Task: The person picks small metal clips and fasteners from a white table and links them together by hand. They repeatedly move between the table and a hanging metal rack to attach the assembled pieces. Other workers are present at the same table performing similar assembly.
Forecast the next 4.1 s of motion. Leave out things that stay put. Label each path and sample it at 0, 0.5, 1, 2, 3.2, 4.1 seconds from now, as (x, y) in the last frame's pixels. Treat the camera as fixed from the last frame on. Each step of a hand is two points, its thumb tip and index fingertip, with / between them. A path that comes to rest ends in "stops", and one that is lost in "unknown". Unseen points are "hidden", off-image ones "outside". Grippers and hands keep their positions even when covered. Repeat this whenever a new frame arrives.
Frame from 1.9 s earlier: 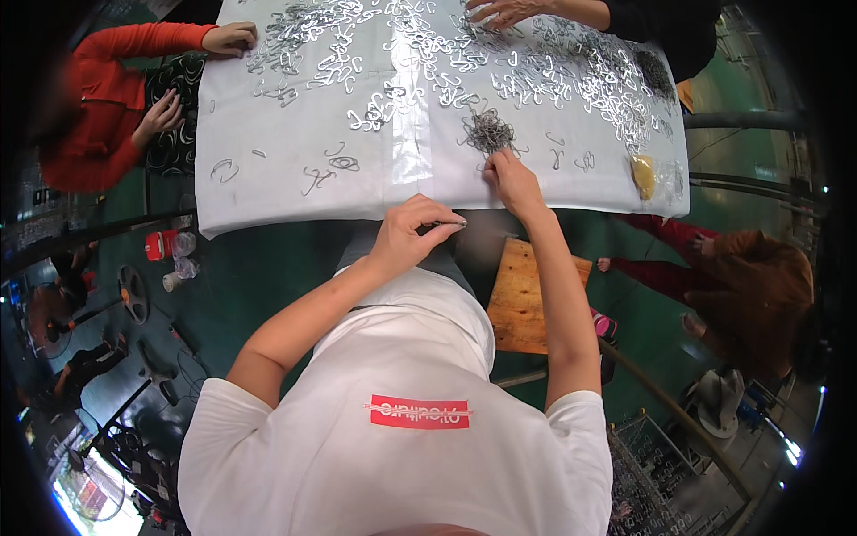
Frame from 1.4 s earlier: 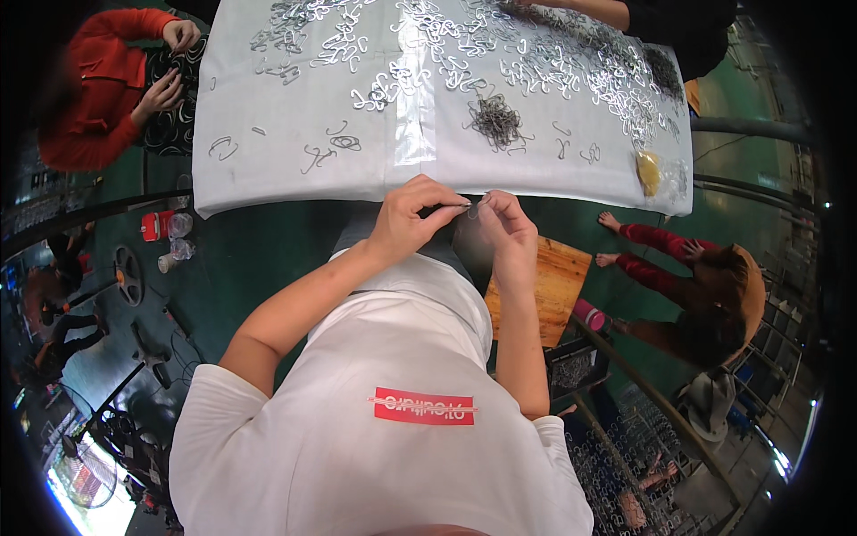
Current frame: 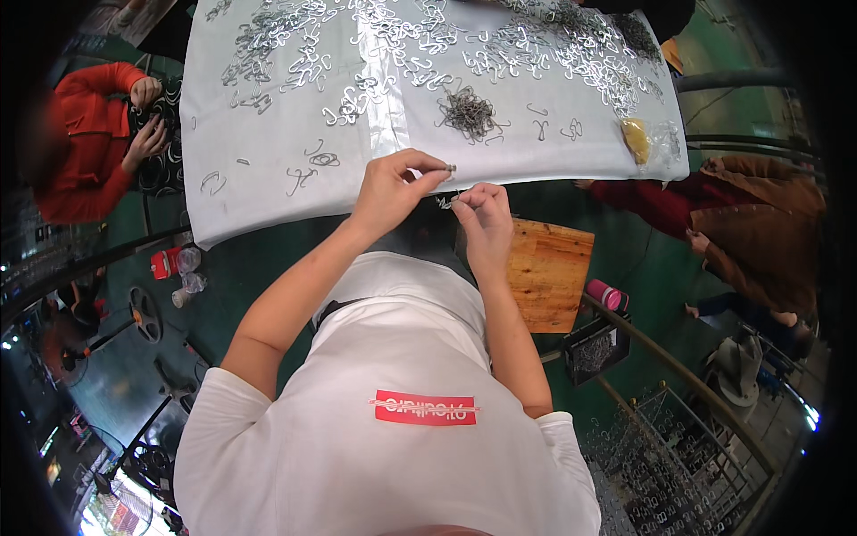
chain of linked metal hooks: (446, 202) (450, 206) (448, 211) (465, 219) (448, 205) (438, 207)
left hand: (442, 173)/(444, 167) (440, 210)/(446, 201) (435, 214)/(443, 205) (451, 224)/(457, 215) (437, 156)/(439, 151) (427, 213)/(433, 202)
right hand: (455, 204)/(457, 200) (494, 168)/(495, 161) (508, 129)/(512, 128) (476, 212)/(476, 210) (457, 209)/(459, 205) (489, 129)/(478, 114)

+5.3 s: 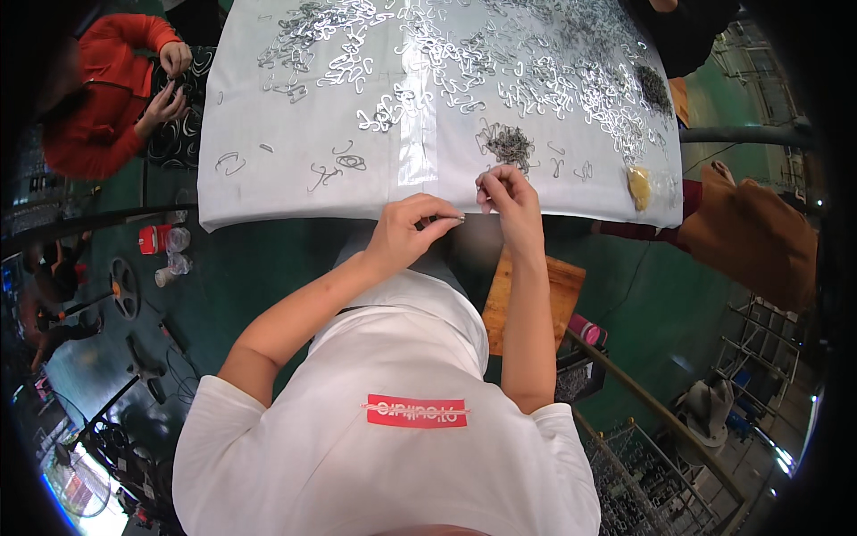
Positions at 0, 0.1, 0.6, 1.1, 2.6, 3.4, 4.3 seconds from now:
left hand: (450, 224)/(457, 215) (451, 226)/(458, 217) (452, 231)/(459, 221) (422, 107)/(417, 100) (460, 227)/(466, 209) (450, 226)/(454, 199) (417, 137)/(416, 124)
right hand: (488, 178)/(483, 180) (490, 201)/(485, 201) (478, 220)/(480, 218) (472, 234)/(476, 230) (483, 161)/(486, 159) (489, 218)/(483, 215) (480, 236)/(484, 235)

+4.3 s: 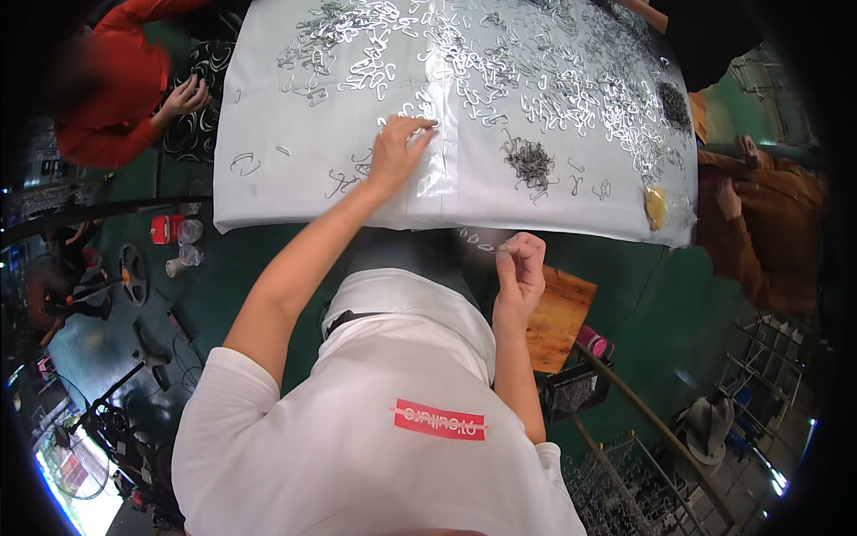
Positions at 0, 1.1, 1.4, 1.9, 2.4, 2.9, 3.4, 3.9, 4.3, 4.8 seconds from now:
chain of linked metal hooks: (478, 241) (483, 220) (484, 233) (497, 254) (490, 256) (488, 238) (478, 247) (501, 331) (448, 364) (375, 505)
left hand: (438, 144)/(437, 130) (495, 228)/(499, 219) (490, 238)/(494, 229) (491, 245)/(497, 239) (492, 253)/(498, 248) (504, 265)/(510, 258) (520, 308)/(528, 307) (511, 393)/(519, 390) (457, 461)/(468, 463) (457, 499)/(459, 501)
right hand: (496, 251)/(501, 250) (492, 238)/(494, 234) (514, 216)/(514, 210) (503, 129)/(510, 128) (510, 128)/(514, 127) (551, 153)/(546, 151) (554, 334)/(552, 327) (527, 421)/(527, 417) (467, 492)/(470, 488) outside

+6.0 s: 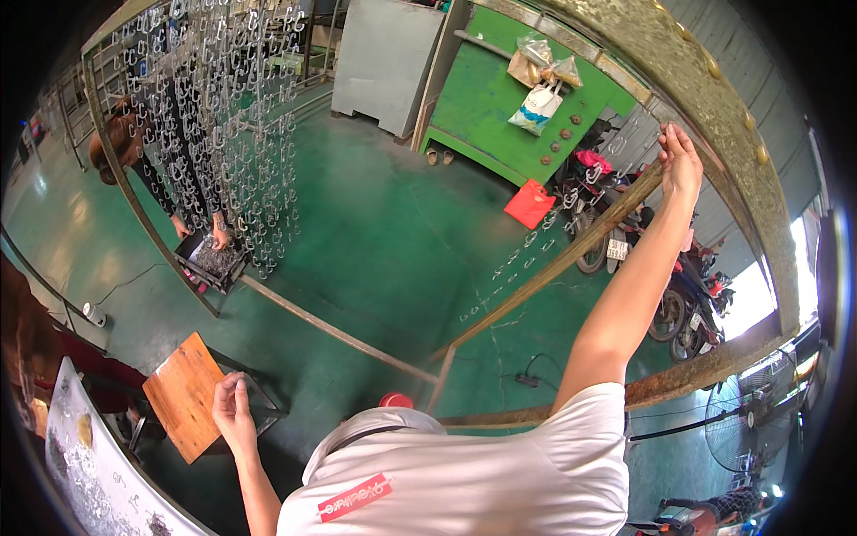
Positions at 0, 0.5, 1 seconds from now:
chain of linked metal hooks: (552, 225) (565, 208) (548, 226)
right hand: (669, 125)/(668, 121) (669, 111)/(669, 109) (668, 149)/(671, 151)

